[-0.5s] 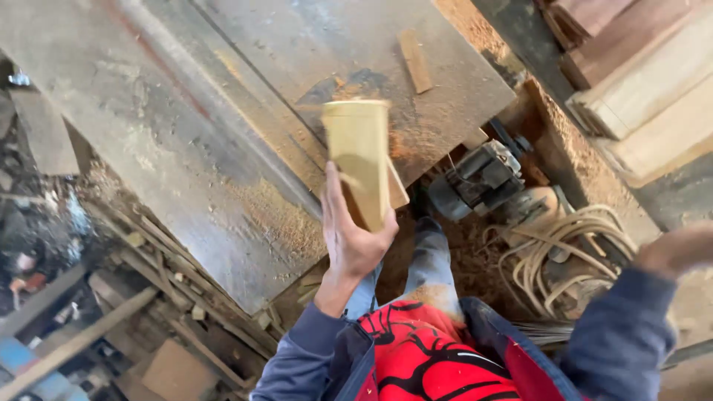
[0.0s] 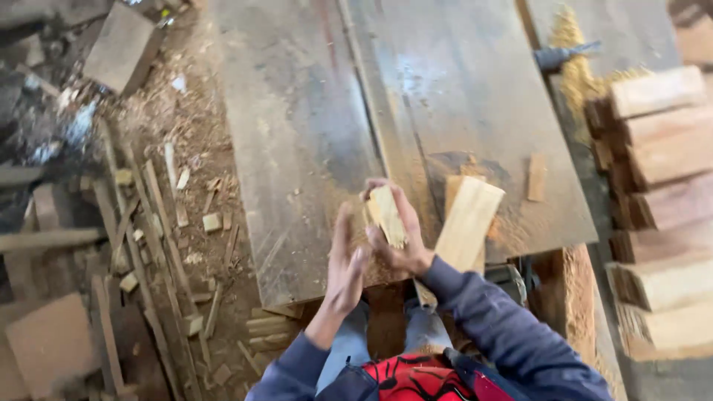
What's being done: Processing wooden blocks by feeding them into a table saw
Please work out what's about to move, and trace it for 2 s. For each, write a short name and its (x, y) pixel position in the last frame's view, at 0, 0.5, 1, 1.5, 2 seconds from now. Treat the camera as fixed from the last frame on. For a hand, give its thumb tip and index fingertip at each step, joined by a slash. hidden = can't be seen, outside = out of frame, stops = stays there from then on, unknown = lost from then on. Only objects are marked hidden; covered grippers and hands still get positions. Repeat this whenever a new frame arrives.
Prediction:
yellowish wooden block: (385, 216) (362, 139) (350, 92) (341, 70) (339, 57)
left hand: (380, 253)/(350, 207) (361, 137)/(361, 133) (339, 91)/(356, 96) (334, 68)/(351, 78) (330, 52)/(346, 66)
right hand: (367, 232)/(375, 184) (350, 147)/(354, 115) (344, 101)/(346, 75) (331, 80)/(331, 60) (327, 67)/(329, 44)

